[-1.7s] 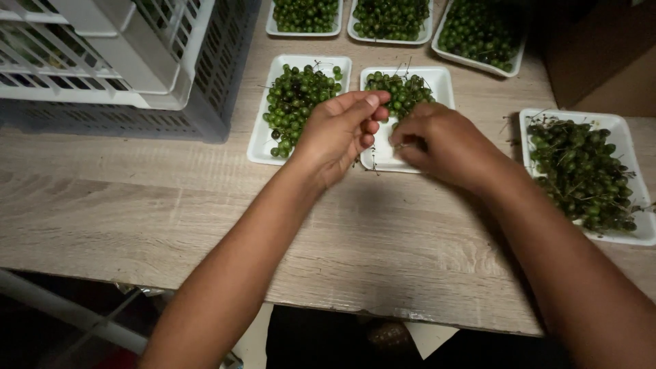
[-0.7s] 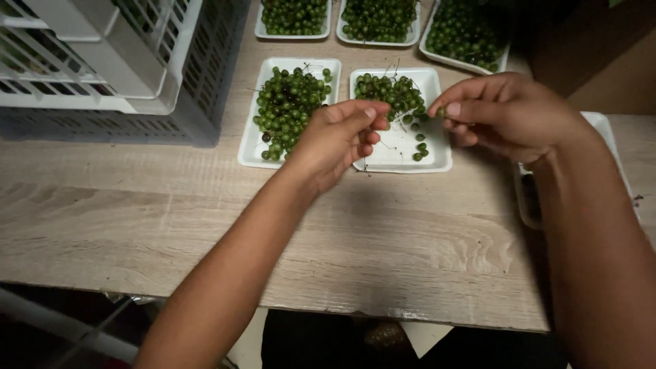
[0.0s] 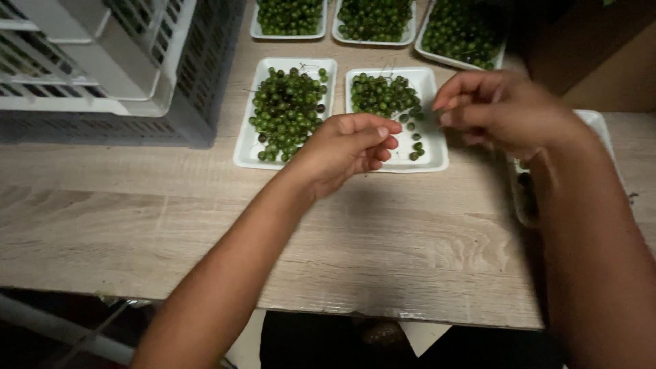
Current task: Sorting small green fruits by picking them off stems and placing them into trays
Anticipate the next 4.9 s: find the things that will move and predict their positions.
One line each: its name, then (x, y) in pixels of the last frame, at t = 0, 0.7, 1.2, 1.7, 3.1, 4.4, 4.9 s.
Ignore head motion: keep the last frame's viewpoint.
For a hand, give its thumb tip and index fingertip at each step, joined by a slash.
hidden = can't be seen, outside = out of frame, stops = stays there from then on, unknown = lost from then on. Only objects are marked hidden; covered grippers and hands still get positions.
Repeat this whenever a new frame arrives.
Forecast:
handful of small green fruits: hidden hidden hidden hidden hidden (366, 134) (389, 149)
left hand: (388, 133)/(400, 130) (378, 124)/(392, 124) (381, 122)/(392, 122) (381, 121)/(392, 123) (383, 127)/(395, 129) (365, 97)/(388, 118) (383, 99)/(418, 136)
right hand: (449, 124)/(440, 110) (534, 80)/(545, 89) (417, 139)/(419, 134) (417, 125)/(413, 117) (429, 138)/(419, 138) (409, 161)/(405, 156) (405, 148)/(391, 136)

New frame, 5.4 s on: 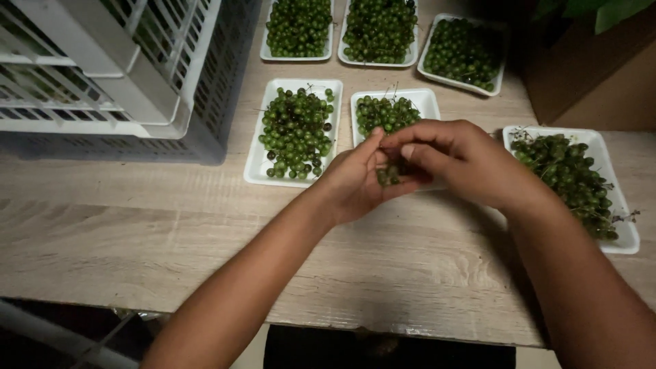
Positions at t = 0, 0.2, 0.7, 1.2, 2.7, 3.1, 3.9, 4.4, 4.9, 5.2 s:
handful of small green fruits: (388, 174) (378, 159) (344, 132) (345, 141) (354, 145) (350, 140) (355, 144) stops
left hand: (383, 125)/(417, 147) (370, 129)/(399, 143) (339, 108)/(364, 115) (344, 107)/(363, 129) (357, 123)/(375, 123) (352, 114)/(372, 119) (360, 118)/(378, 124) (361, 119)/(380, 125) (363, 121)/(381, 126) (366, 123)/(383, 128)
right hand: (405, 146)/(383, 142) (430, 116)/(409, 106) (452, 125)/(425, 103) (428, 140)/(420, 135) (443, 125)/(412, 105) (453, 121)/(418, 112) (437, 127)/(412, 120) (447, 125)/(423, 112) (435, 130)/(424, 116) (429, 152)/(423, 150)

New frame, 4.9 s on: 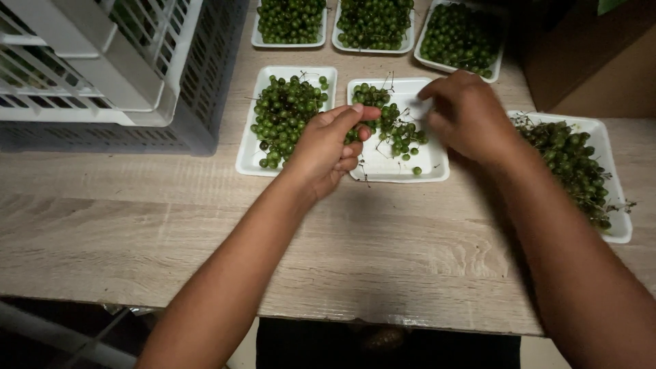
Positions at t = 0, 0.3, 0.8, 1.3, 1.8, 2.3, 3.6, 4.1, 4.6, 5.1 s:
handful of small green fruits: (353, 134) (355, 134) (356, 134) (358, 141) (361, 142) (366, 151) (366, 137) (362, 133) (368, 139) (343, 120)
cluster of green fruits on a stem: (406, 137) (406, 137) (400, 146) (396, 142) (409, 127) (399, 118) hidden hidden hidden hidden
left hand: (359, 108)/(377, 113) (361, 109)/(379, 115) (359, 108)/(378, 115) (365, 113)/(385, 122) (371, 119)/(389, 126) (374, 113)/(397, 136) (378, 117)/(389, 118) (360, 101)/(384, 115) (369, 110)/(389, 118) (333, 95)/(360, 102)
right hand: (433, 118)/(421, 103) (426, 139)/(420, 138) (425, 148)/(421, 146) (422, 158)/(415, 151) (432, 110)/(426, 112) (421, 109)/(414, 106) (438, 209)/(435, 208) (445, 218)/(442, 224) (385, 123)/(370, 105) (415, 171)/(416, 173)

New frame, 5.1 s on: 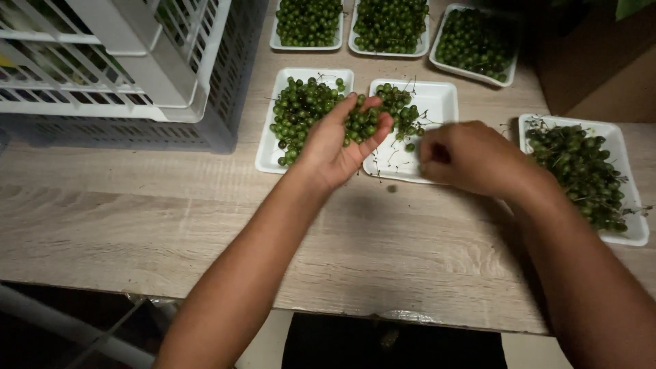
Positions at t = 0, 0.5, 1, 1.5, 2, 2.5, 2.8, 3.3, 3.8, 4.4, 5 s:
white foam tray with a few green fruits: (411, 130) (411, 130) (409, 114) stops
handful of small green fruits: (361, 122) (362, 123) (368, 127) (387, 150) (370, 129) (363, 124) (364, 124) (320, 95) (275, 79) (253, 72) (262, 74)
left hand: (351, 97)/(377, 104) (358, 96)/(380, 105) (360, 101)/(384, 103) (385, 118)/(407, 128) (360, 107)/(386, 112) (355, 99)/(378, 107) (356, 100)/(378, 107) (309, 71)/(333, 75) (260, 58)/(277, 59) (264, 57)/(272, 64) (275, 62)/(280, 67)
right hand: (431, 172)/(431, 174) (448, 196)/(439, 203) (439, 199)/(433, 202) (403, 138)/(393, 126) (441, 122)/(412, 98) (431, 132)/(418, 124) (409, 148)/(404, 140) (410, 155)/(412, 150) (406, 131)/(404, 131) (390, 141)/(383, 145) (397, 135)/(394, 133)

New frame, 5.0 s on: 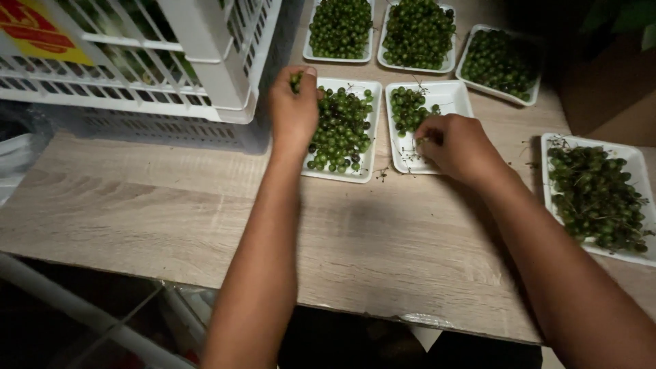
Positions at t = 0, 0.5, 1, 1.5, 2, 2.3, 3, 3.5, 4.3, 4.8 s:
handful of small green fruits: (296, 81) (313, 89) (312, 89) (321, 96) hidden hidden hidden hidden hidden hidden
left hand: (310, 71)/(314, 74) (303, 69)/(313, 70) (302, 68)/(310, 70) (307, 75)/(330, 74) (316, 76)/(320, 66) (325, 79)/(341, 69) (367, 123)/(378, 107) (330, 82)/(347, 64) (332, 106)/(349, 103) (393, 117)/(417, 107)
right hand: (421, 144)/(418, 143) (395, 98)/(394, 99) (380, 69)/(365, 60) (421, 111)/(408, 110) (374, 163)/(363, 158) (383, 151)/(372, 147) (428, 112)/(419, 107) (449, 96)/(439, 95) (475, 101)/(463, 98) (441, 129)/(424, 117)

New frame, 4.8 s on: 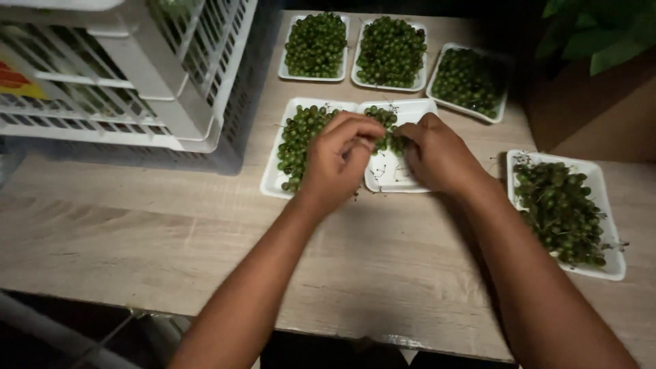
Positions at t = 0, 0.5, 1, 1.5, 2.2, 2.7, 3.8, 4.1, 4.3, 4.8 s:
small sprig of green fruit: hidden (401, 148) (413, 141) (421, 127) hidden hidden hidden hidden hidden hidden
small cluster of dark green fruits: hidden hidden hidden hidden hidden hidden (406, 150) (417, 135) (426, 137) hidden
left hand: (362, 141)/(384, 132) (360, 131)/(377, 117) (362, 131)/(379, 122) (372, 137)/(383, 124) (376, 141)/(386, 132) (359, 127)/(377, 122) (365, 129)/(380, 127) (371, 133)/(384, 131) (369, 132)/(381, 129) (368, 132)/(378, 128)
right hand: (414, 148)/(398, 136) (414, 156)/(418, 153) (425, 153)/(420, 138) (435, 126)/(417, 118) (412, 165)/(403, 154) (402, 169)/(402, 163) (413, 159)/(415, 149) (427, 130)/(414, 124) (435, 117)/(417, 114) (409, 152)/(406, 146)

